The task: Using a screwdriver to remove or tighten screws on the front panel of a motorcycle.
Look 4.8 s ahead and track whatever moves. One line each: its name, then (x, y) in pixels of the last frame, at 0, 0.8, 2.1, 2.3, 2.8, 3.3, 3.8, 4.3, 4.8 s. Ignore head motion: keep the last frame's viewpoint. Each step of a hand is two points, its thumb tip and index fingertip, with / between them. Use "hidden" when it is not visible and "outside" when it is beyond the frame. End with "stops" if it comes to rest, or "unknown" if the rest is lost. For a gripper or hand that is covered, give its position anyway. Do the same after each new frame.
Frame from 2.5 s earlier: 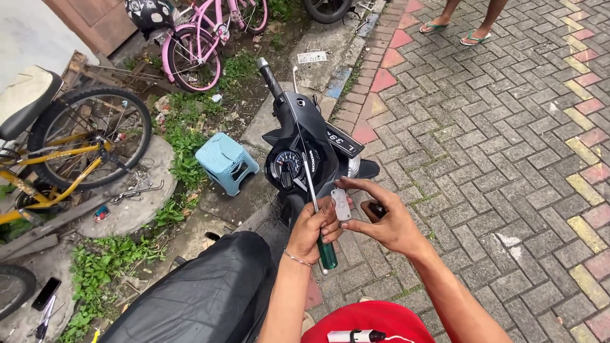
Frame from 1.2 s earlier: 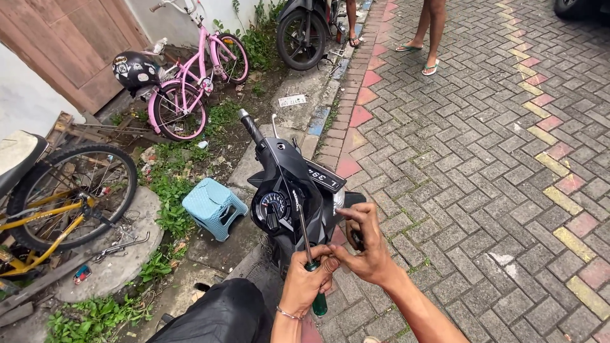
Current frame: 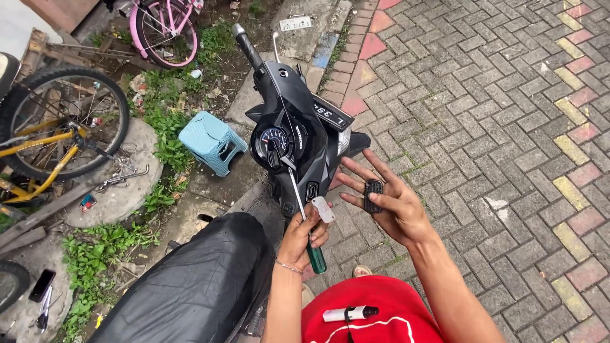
green-handled screwdriver: (304, 221) (310, 218) (257, 269) (260, 272) (266, 274) (270, 272) (275, 275) (293, 264) (299, 278)
small white plastic plate: (323, 210) (337, 213) (316, 194) stops
black reservoir cap: (373, 195) (363, 212) (333, 201) (333, 202) (333, 202) (333, 203) (333, 190) (329, 191) hidden
left hand: (316, 207)/(328, 205) (327, 211)/(334, 212) (269, 255)/(283, 256) (273, 258)/(286, 260) (278, 259)/(292, 260) (283, 257)/(297, 260) (288, 260)/(301, 263) (306, 248)/(319, 251) (313, 260)/(322, 260)
right hand: (368, 202)/(362, 151) (336, 226)/(332, 199) (313, 204)/(316, 183) (313, 204)/(315, 184) (311, 201)/(313, 183) (316, 199)/(322, 183) (314, 195)/(330, 192) (312, 192)/(325, 190) (313, 189)/(327, 184)

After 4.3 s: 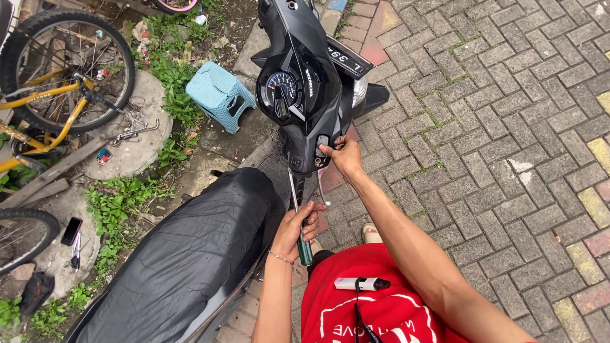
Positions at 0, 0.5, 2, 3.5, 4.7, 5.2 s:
green-handled screwdriver: (298, 217) (305, 232) (327, 168) (276, 208) (245, 217) (263, 207)
black reservoir cap: (339, 145) hidden hidden hidden (326, 145) (325, 145)
left hand: (312, 202)/(325, 206) (319, 214)/(328, 214) (328, 172)/(333, 173) (290, 207)/(297, 193) (251, 213)/(268, 201) (268, 207)/(287, 197)
right hand: (321, 145)/(335, 144) (322, 142)/(337, 137) (342, 133)/(341, 135) (324, 159)/(336, 133) (316, 158)/(322, 132) (321, 161)/(322, 134)

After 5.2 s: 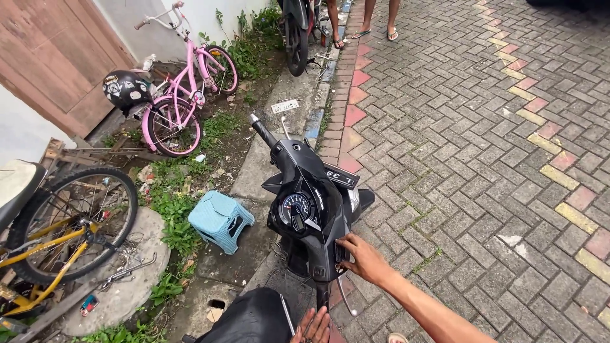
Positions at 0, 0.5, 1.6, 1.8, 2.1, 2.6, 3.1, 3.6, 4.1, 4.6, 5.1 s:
green-handled screwdriver: (292, 329) (310, 293) outside outside outside outside outside (341, 316) (361, 296) (358, 295) (337, 311)
left hand: (296, 327)/(314, 312) (318, 296)/(333, 281) outside outside outside outside outside (341, 299)/(346, 273) (363, 279)/(372, 257) (361, 280)/(368, 257) (344, 293)/(348, 276)
right hand: (340, 268)/(336, 242) (343, 269)/(338, 246) (357, 270)/(368, 281) (353, 269)/(357, 258) (349, 268)/(344, 240) (357, 224)/(356, 214) (350, 223)/(348, 217) (366, 302)/(358, 295) (371, 297)/(362, 286) (372, 298)/(365, 285) (376, 262)/(374, 258)

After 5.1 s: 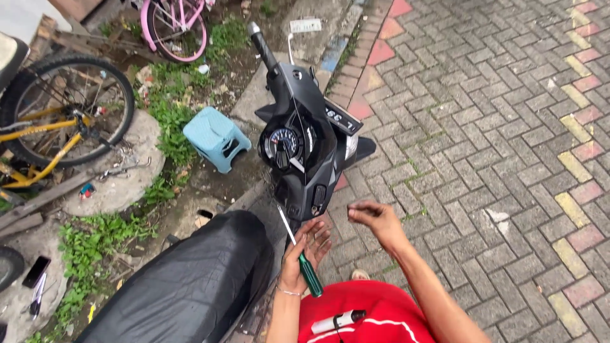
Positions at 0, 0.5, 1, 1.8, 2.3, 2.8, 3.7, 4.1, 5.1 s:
green-handled screwdriver: (297, 250) (311, 230) (323, 227) (319, 224) (319, 227) (318, 224) (313, 225) (314, 220) (299, 246)
left hand: (308, 235)/(317, 221) (314, 229)/(321, 221) (316, 235)/(323, 206) (314, 229)/(321, 204) (316, 233)/(322, 204) (315, 234)/(319, 201) (312, 234)/(317, 201) (311, 231)/(318, 197) (323, 225)/(320, 200)
right hand: (348, 213)/(348, 209) (326, 191)/(328, 184) (320, 189)/(322, 182) (321, 194)/(316, 194) (319, 193)/(315, 191) stops

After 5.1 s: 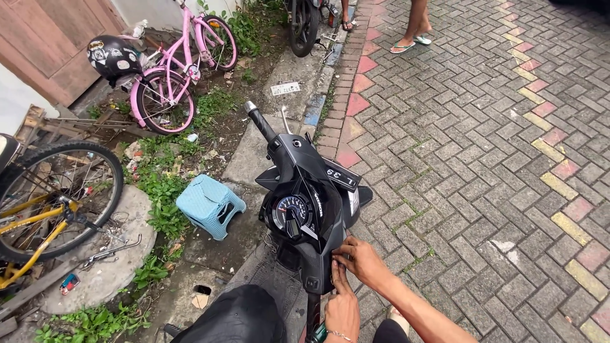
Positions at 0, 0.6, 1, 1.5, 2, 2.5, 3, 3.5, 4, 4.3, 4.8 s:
green-handled screwdriver: (325, 322) (330, 319) (324, 316) (329, 316) (329, 322) (334, 341) outside outside outside outside outside
left hand: (346, 293)/(340, 265) (347, 292)/(341, 263) (342, 287)/(338, 260) (348, 291)/(340, 265) (352, 292)/(341, 266) (340, 340)/(341, 306) outside outside outside outside outside
right hand: (335, 260)/(334, 254) (336, 255)/(338, 254) (337, 255)/(334, 249) (334, 254)/(342, 259) (349, 255)/(350, 252) (355, 274)/(355, 264) (344, 275)/(344, 270) (344, 271)/(344, 266) (344, 273)/(344, 268) stops

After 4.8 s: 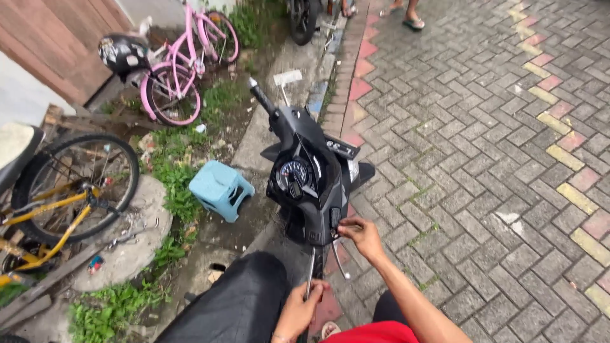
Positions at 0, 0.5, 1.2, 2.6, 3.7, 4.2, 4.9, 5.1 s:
green-handled screwdriver: (308, 291) (368, 260) (379, 222) (367, 220) hidden (363, 206) (357, 204) (350, 208)
left hand: (322, 287)/(329, 292) (372, 254)/(377, 252) (349, 231)/(338, 220) (341, 227)/(338, 218) (333, 214)/(331, 212) (336, 213)/(334, 210) (343, 219)/(334, 213) (340, 216)/(333, 212)
right hand: (338, 232)/(339, 227) (370, 287)/(366, 291) (391, 235)/(386, 224) (375, 232)/(378, 234) (369, 220)/(366, 207) (379, 218)/(374, 194) (367, 211)/(371, 204) (365, 213)/(364, 208)

